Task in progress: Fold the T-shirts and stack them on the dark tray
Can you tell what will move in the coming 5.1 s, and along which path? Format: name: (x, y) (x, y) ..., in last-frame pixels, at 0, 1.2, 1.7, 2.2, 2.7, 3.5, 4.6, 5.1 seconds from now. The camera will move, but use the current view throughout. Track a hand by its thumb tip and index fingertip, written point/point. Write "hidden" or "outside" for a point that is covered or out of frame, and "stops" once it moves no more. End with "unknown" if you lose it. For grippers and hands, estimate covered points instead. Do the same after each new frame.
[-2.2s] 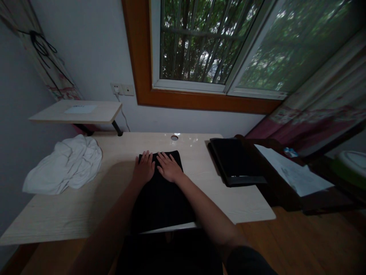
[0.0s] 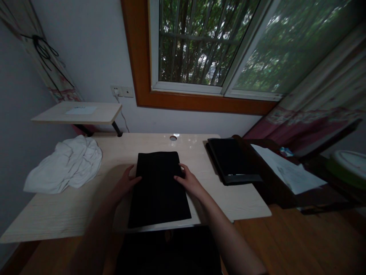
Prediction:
black T-shirt: (160, 189) (163, 185) (160, 146) (159, 159) (159, 162) (163, 168) (164, 170) (163, 172)
left hand: (141, 176)/(133, 166) (150, 175)/(144, 161) (143, 143)/(132, 126) (141, 179)/(135, 159) (147, 175)/(138, 158) (156, 171)/(158, 160) (136, 161)/(137, 156) (148, 179)/(145, 170)
right hand: (175, 177)/(178, 165) (178, 177)/(177, 166) (180, 145)/(179, 136) (179, 173)/(177, 169) (178, 170)/(180, 158) (184, 177)/(181, 164) stops

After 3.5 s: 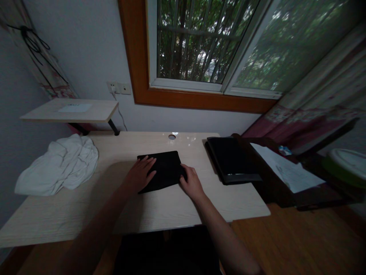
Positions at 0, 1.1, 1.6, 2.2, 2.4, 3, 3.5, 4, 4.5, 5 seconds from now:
black T-shirt: (161, 170) (160, 172) (160, 173) (160, 174) (160, 175) (159, 177) (164, 182) (163, 179) (163, 184) (162, 180)
left hand: (154, 172)/(157, 160) (133, 161)/(135, 156) (146, 180)/(143, 170) (146, 178)/(147, 171) (147, 177)/(147, 167) (147, 184)/(135, 167) (150, 184)/(140, 165) (146, 183)/(132, 169) (151, 191)/(140, 169) (143, 177)/(135, 165)
right hand: (183, 177)/(180, 164) (183, 178)/(180, 164) (183, 178)/(181, 164) (182, 175)/(184, 162) (179, 172)/(182, 159) (177, 171)/(179, 158) (182, 176)/(181, 163) (181, 174)/(182, 166) (181, 175)/(180, 167) (179, 170)/(179, 160)

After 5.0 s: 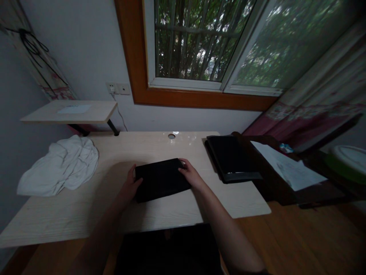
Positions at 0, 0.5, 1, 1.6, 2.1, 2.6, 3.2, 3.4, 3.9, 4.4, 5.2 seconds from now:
left hand: (143, 176)/(135, 165) (141, 173)/(135, 162) (138, 168)/(129, 159) (161, 173)/(163, 164) (151, 173)/(148, 163) (142, 169)/(140, 164) (142, 170)/(139, 166) (142, 170)/(139, 166) (140, 168)/(137, 168) (138, 163)/(136, 162) (138, 162)/(138, 163)
right hand: (179, 169)/(178, 160) (178, 165)/(177, 157) (179, 161)/(180, 154) (167, 168)/(162, 161) (170, 164)/(168, 154) (177, 167)/(172, 157) (171, 164)/(172, 160) (172, 164)/(172, 161) (172, 162)/(171, 162) (172, 158)/(172, 159) (171, 156)/(172, 149)

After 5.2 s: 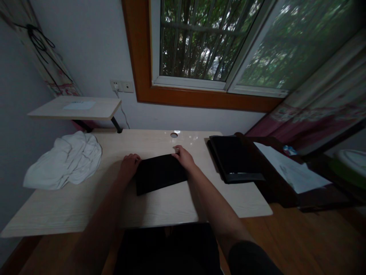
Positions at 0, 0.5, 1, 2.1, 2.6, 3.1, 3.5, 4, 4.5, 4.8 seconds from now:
left hand: (140, 159)/(140, 160) (157, 169)/(161, 162) (154, 170)/(154, 160) (149, 196)/(153, 181) (138, 193)/(145, 179) (137, 175)/(140, 170) (138, 166)/(140, 166) (151, 178)/(140, 157) (142, 169)/(138, 156) (145, 180)/(145, 173)

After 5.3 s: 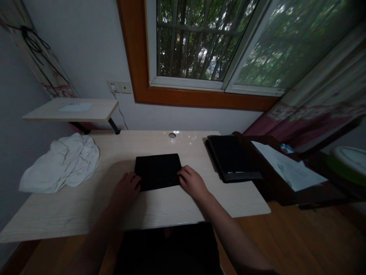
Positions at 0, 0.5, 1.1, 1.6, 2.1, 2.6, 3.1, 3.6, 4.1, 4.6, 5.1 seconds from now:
left hand: (138, 184)/(141, 182) (136, 189)/(140, 188) (137, 189)/(141, 184) (136, 192)/(139, 190) (137, 193)/(138, 193) (155, 170)/(157, 161) (146, 171)/(145, 161) (136, 170)/(139, 162) (137, 173)/(140, 171) (145, 186)/(145, 190) (145, 179)/(151, 174)
right hand: (181, 178)/(175, 175) (182, 180)/(179, 179) (183, 180)/(181, 180) (184, 187)/(182, 185) (184, 186)/(180, 185) (162, 169)/(161, 159) (175, 171)/(177, 160) (169, 181)/(165, 180) (174, 177)/(170, 176) (181, 166)/(178, 162) (178, 169)/(178, 162)

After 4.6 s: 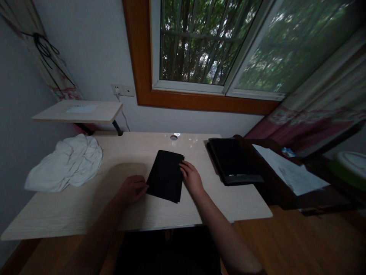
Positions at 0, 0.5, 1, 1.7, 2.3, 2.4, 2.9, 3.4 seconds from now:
black T-shirt: (166, 176) (164, 176) (164, 176) (164, 176) (164, 177) (164, 177) (165, 176) (166, 185)
left hand: (147, 187)/(147, 191) (147, 180)/(153, 175) (148, 179)/(153, 176) (148, 179)/(153, 176) (146, 180)/(152, 179) (146, 178)/(151, 175) (156, 166)/(150, 156) unknown
right hand: (182, 168)/(179, 164) (179, 171)/(179, 163) (179, 171)/(178, 164) (179, 172)/(178, 164) (179, 172)/(177, 165) (179, 172)/(177, 165) (179, 172)/(178, 166) (178, 175)/(176, 167)

